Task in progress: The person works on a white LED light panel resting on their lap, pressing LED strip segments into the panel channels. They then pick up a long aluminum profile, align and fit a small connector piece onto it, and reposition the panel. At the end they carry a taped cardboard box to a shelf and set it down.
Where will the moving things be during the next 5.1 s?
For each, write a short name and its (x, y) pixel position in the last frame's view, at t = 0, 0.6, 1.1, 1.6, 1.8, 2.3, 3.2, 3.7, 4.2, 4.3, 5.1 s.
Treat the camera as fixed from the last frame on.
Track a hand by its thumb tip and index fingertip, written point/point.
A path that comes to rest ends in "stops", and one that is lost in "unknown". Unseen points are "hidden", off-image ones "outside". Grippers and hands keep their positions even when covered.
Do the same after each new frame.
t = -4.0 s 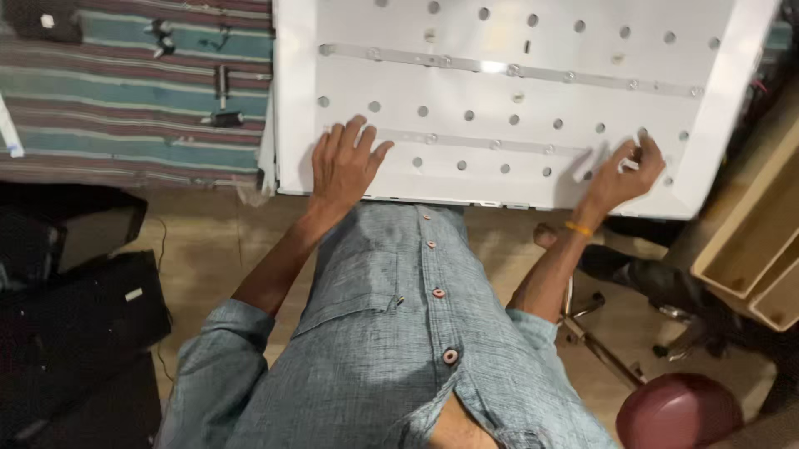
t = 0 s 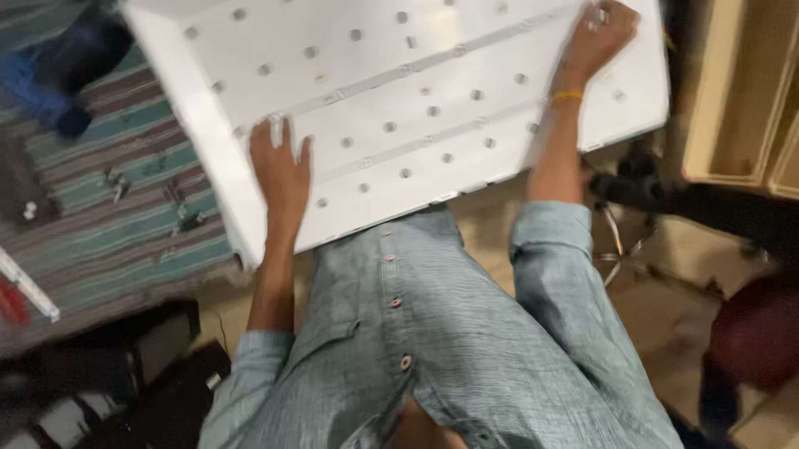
left hand: (310, 138)/(285, 116) (354, 123)/(311, 99) (393, 115)/(351, 87) (385, 119)/(345, 89) (382, 126)/(345, 96) (386, 123)/(347, 93) (377, 135)/(341, 106) (311, 114)/(303, 100) (308, 116)/(303, 104) (307, 117)/(303, 105) (299, 123)/(297, 115)

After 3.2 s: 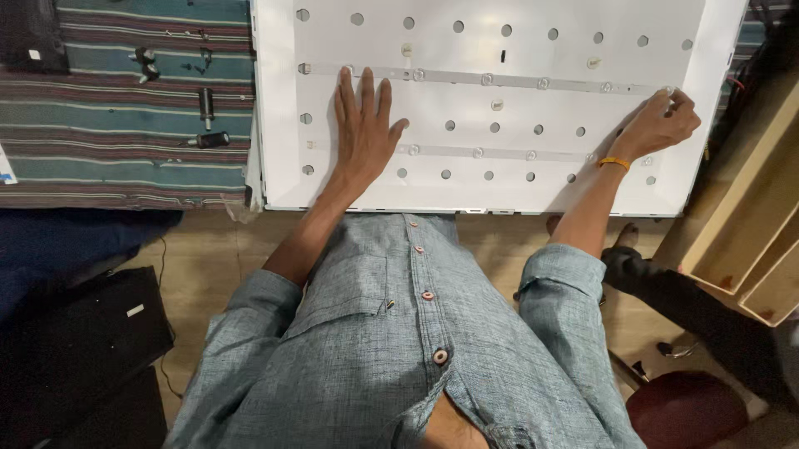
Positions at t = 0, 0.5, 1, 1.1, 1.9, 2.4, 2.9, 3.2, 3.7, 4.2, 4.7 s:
left hand: (407, 121)/(385, 79) (355, 74)/(353, 56) (351, 75)/(352, 61) (349, 75)/(350, 61) (339, 78)/(340, 68) (341, 76)/(341, 66) (349, 75)/(341, 54) (409, 181)/(411, 165) (440, 233)/(440, 217) (464, 223)/(462, 209) (413, 175)/(409, 164)
right hand: (676, 80)/(681, 79) (674, 79)/(682, 79) (671, 78)/(684, 76) (670, 78)/(683, 77) (665, 79)/(677, 79) (665, 73)/(683, 72) (720, 116)/(721, 110) (649, 198)/(650, 194) (620, 188)/(622, 183) (630, 162)/(632, 155) (589, 113)/(588, 109)

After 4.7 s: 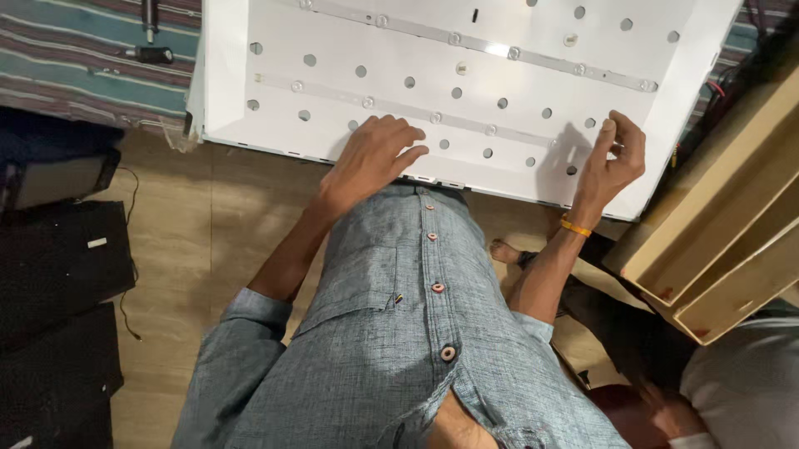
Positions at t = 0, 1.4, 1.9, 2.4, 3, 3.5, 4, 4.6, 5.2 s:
left hand: (423, 155)/(420, 142) (441, 218)/(422, 212) (439, 223)/(423, 215) (435, 238)/(428, 220) (372, 143)/(365, 126) (299, 113)/(284, 80) (294, 120)/(283, 82) (297, 122)/(285, 85) (307, 124)/(289, 76)
right hand: (611, 121)/(611, 117) (620, 152)/(621, 146) (696, 195)/(700, 186) (786, 290)/(777, 282) (665, 186)/(675, 173) (556, 155)/(576, 140) (545, 154)/(561, 145) (548, 155)/(564, 147) (582, 130)/(595, 121)

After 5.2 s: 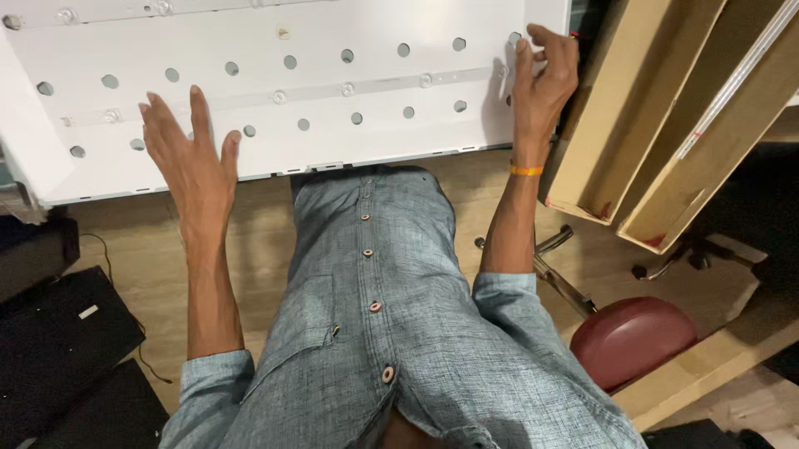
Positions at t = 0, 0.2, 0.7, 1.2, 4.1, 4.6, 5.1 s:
left hand: (236, 134)/(196, 91) (236, 98)/(191, 50) (241, 61)/(205, 22) (232, 80)/(191, 38) outside unknown
right hand: (523, 42)/(533, 28) (524, 6)/outside outside (567, 26)/(576, 3) (536, 48)/(547, 11) (436, 59)/(433, 40) outside

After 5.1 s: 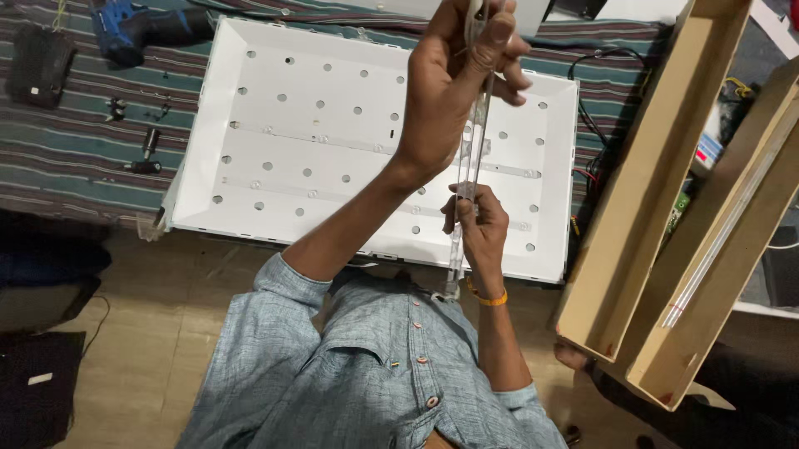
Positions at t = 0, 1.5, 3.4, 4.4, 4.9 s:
bundle of long LED strips: (471, 143) (512, 153) (514, 186) (553, 187) (512, 176)
strip of beige masking tape: hidden (510, 108) (464, 81) (493, 85) (509, 88)
left hand: (490, 42)/(507, 20) (536, 72)/(529, 73) (431, 72)/(426, 78) unknown
right hand: (461, 198)/(454, 188) (505, 200)/(503, 187) (505, 229)/(535, 206) (522, 254)/(520, 226) (500, 247)/(497, 226)

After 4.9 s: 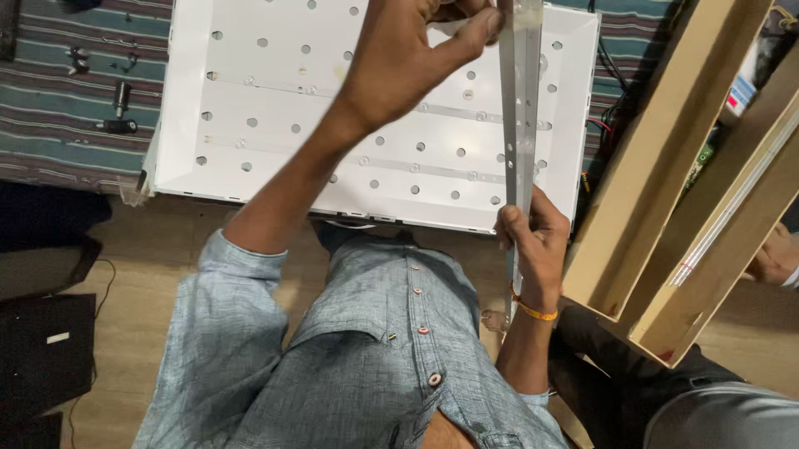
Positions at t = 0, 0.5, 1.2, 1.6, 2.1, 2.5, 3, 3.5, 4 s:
bundle of long LED strips: (521, 125) (531, 129) (528, 133) (519, 136) (548, 135) (512, 130) (495, 123) (504, 120) (488, 120)
strip of beige masking tape: (524, 15) (535, 21) (495, 23) (481, 27) (504, 39) (519, 14) (489, 15) (458, 17) (484, 3)
left hand: (496, 21)/(493, 19) (504, 27)/(517, 28) (516, 42)/(520, 26) (500, 42)/(501, 45) outside/(435, 6) (499, 17)/(493, 11) (476, 23)/(465, 21) outside (477, 13)/outside
right hand: (506, 203)/(503, 181) (528, 212)/(501, 182) (527, 220)/(495, 189) (522, 231)/(490, 198) (529, 221)/(501, 184) (493, 208)/(488, 179) (486, 196)/(500, 167) (480, 196)/(480, 174) (487, 184)/(470, 174)

